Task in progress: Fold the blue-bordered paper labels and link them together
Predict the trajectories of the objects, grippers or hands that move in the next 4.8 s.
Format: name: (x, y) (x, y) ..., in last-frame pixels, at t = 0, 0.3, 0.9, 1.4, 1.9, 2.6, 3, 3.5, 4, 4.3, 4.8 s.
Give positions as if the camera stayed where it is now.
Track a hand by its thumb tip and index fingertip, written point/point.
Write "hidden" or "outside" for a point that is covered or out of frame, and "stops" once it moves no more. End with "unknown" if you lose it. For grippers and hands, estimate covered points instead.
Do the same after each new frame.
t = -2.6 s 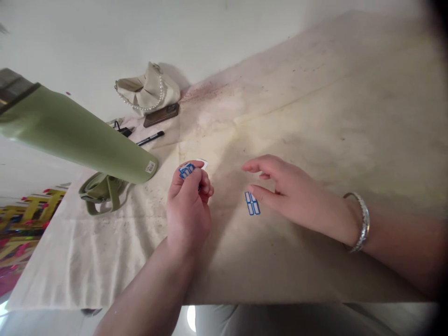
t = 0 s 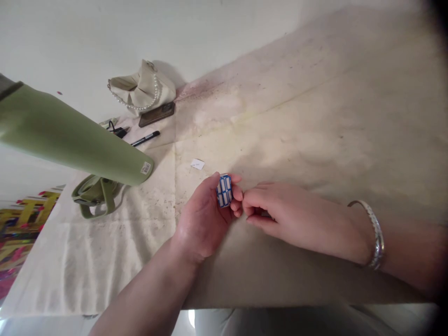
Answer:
bunch of folded blue-bordered labels: (225, 190) (225, 191) (228, 193) (230, 195) (231, 196) (233, 192) (234, 192) (234, 193) stops
flat blue-bordered label sheet: (256, 216) (252, 218) (243, 211) (245, 213) (245, 218) (244, 239) stops
left hand: (218, 175)/(239, 180) (217, 175)/(240, 181) (224, 177)/(243, 183) (229, 180)/(249, 187) (234, 185)/(252, 191) (241, 190)/(254, 197) (241, 189)/(252, 198) (243, 190)/(250, 200) (243, 192)/(254, 201) (244, 193)/(254, 204) (248, 198)/(252, 200)
right hand: (253, 216)/(253, 223) (245, 207)/(250, 211) (247, 201)/(250, 205) (248, 203)/(248, 207) (248, 209)/(253, 215) (245, 217)/(254, 217) (244, 217)/(254, 217) (245, 217)/(249, 215) (246, 216)/(252, 216) (248, 219)/(247, 215) (246, 222)/(248, 216)

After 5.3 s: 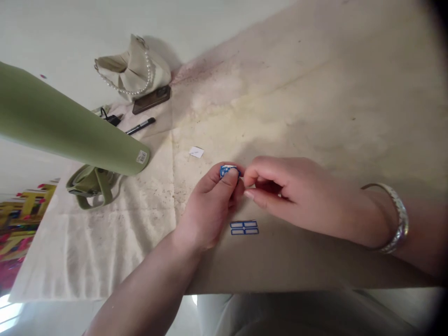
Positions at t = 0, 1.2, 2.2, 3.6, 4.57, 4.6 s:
left hand: (240, 169)/(245, 182) (256, 191)/(251, 193) (251, 195)/(246, 197) (254, 213)/(252, 205) (257, 216)/(253, 207) (257, 216)/(252, 207)
right hand: (253, 191)/(253, 195) (251, 181)/(251, 187) (251, 186)/(252, 191) (254, 207)/(268, 209) stops

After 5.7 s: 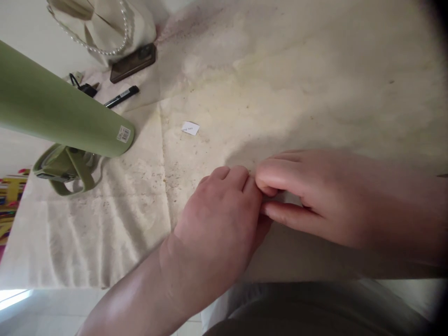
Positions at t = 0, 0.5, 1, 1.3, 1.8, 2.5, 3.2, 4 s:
bunch of folded blue-bordered labels: hidden hidden (254, 195) (258, 194) (266, 188) (267, 193) hidden hidden
left hand: (258, 210)/(259, 200) (259, 204)/(260, 194) (258, 195)/(254, 185) (263, 195)/(255, 186) (264, 198)/(256, 184) (262, 196)/(260, 189) (259, 205)/(259, 194) (258, 206)/(260, 196)
right hand: (268, 200)/(278, 205) (267, 198)/(282, 203) (264, 184)/(277, 186) (264, 178)/(280, 187) (266, 164)/(278, 176) (262, 174)/(288, 184) (262, 187)/(280, 193) (261, 188)/(273, 193)

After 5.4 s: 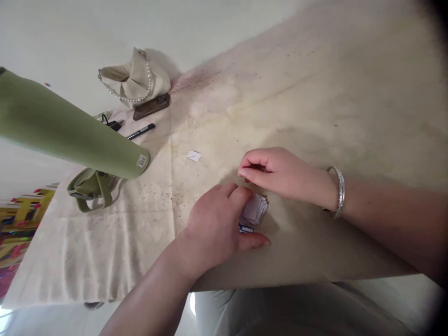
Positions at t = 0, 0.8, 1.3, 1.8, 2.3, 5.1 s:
bunch of folded blue-bordered labels: hidden (239, 182) (233, 190) (215, 190) (221, 195) (234, 196)
left hand: (262, 240)/(251, 202) (235, 186)/(240, 185) (227, 195)/(229, 188) (211, 197)/(212, 190) (216, 200)/(217, 195) (227, 204)/(229, 193)
right hand: (243, 171)/(244, 180) (247, 146)/(247, 153) (251, 154)/(250, 147) unknown

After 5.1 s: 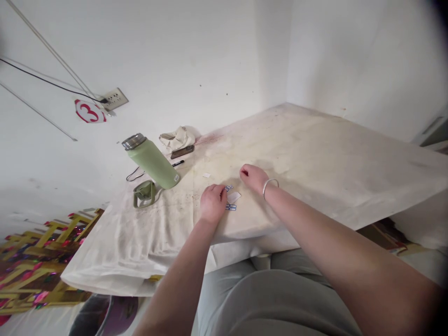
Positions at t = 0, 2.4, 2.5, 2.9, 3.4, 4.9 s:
bunch of folded blue-bordered labels: (228, 189) (230, 192) (230, 192) (231, 195) (231, 200) (234, 196)
left hand: (224, 191)/(226, 189) (227, 192)/(228, 194) (227, 192)/(228, 195) (229, 194)/(230, 196) (234, 205)/(234, 198) (229, 200)/(229, 199)

